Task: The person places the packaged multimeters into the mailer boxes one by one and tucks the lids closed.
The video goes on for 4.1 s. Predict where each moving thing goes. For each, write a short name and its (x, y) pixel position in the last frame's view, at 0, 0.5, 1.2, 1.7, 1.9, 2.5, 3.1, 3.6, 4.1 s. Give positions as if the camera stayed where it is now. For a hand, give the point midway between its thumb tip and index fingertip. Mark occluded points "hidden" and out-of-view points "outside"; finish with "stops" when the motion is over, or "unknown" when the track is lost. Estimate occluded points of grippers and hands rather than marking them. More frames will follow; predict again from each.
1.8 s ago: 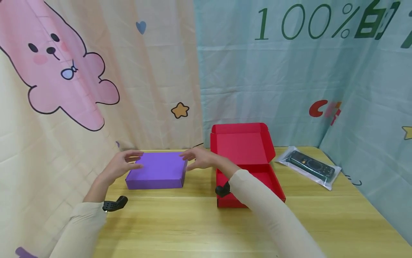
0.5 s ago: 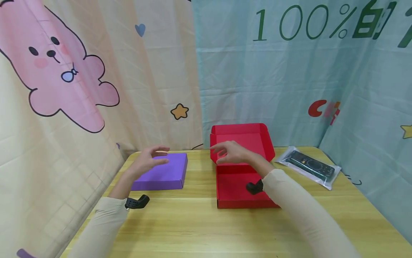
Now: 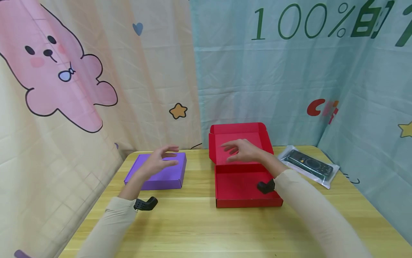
left hand: (177, 155) (185, 157) (198, 169) (209, 179) (212, 182) (216, 188) stops
right hand: (223, 154) (239, 151) (260, 148) (276, 148) (284, 148) (307, 156) (312, 165) (311, 169) (312, 169)

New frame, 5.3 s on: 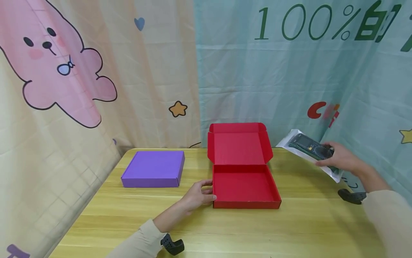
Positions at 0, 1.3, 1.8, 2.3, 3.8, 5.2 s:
multimeter in plastic bag: (312, 150) (291, 149) (278, 155) (264, 161) (246, 178) (241, 186)
right hand: (319, 154) (296, 152) (284, 159) (270, 165) (251, 180) (243, 189)

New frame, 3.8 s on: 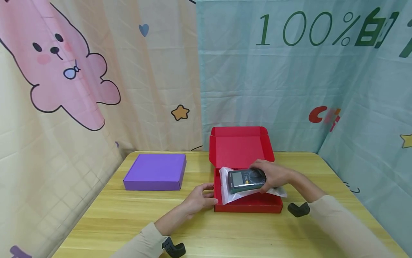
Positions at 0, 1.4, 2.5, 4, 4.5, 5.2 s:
multimeter in plastic bag: (248, 181) (243, 190) stops
left hand: (216, 193) (216, 193) (214, 186) (205, 150) (212, 152) (213, 152)
right hand: (253, 183) (245, 192) (246, 179) (269, 144) (269, 148) (270, 151)

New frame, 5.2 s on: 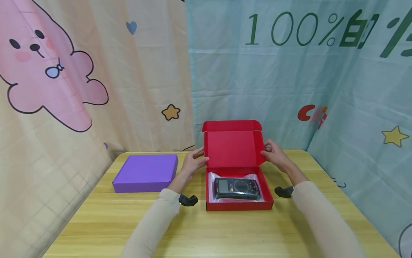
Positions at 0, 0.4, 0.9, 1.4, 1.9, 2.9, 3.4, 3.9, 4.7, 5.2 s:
left hand: (205, 152) (207, 154) (209, 159) (210, 162) (210, 167) (209, 170) (209, 172) (208, 169) (204, 167) (205, 169)
right hand: (261, 150) (257, 150) (256, 152) (257, 154) (257, 160) (258, 164) (260, 169) (264, 166) (271, 166) (271, 168)

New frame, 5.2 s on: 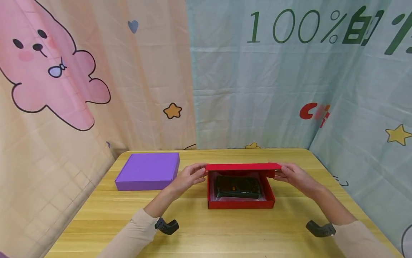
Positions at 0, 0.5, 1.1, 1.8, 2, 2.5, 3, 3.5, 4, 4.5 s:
red mailer box: (240, 173) (240, 173) (240, 177) (240, 185) (240, 186) (240, 186) (240, 187) stops
left hand: (206, 168) (206, 171) (207, 175) (207, 181) (207, 183) (208, 184) (209, 185) (209, 187) (211, 189) (211, 190)
right hand: (273, 167) (273, 169) (273, 174) (273, 183) (273, 186) (273, 190) (269, 185) (268, 188) (267, 190) (266, 192)

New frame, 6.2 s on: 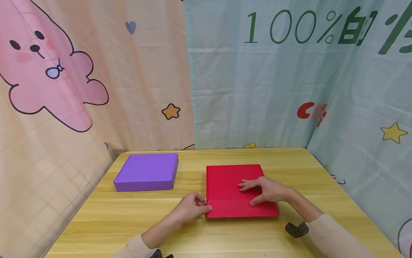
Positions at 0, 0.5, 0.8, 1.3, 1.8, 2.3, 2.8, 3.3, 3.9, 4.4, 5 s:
left hand: (207, 208) (208, 209) (209, 209) (208, 208) (206, 203) (218, 200) (219, 207) (219, 207) unknown

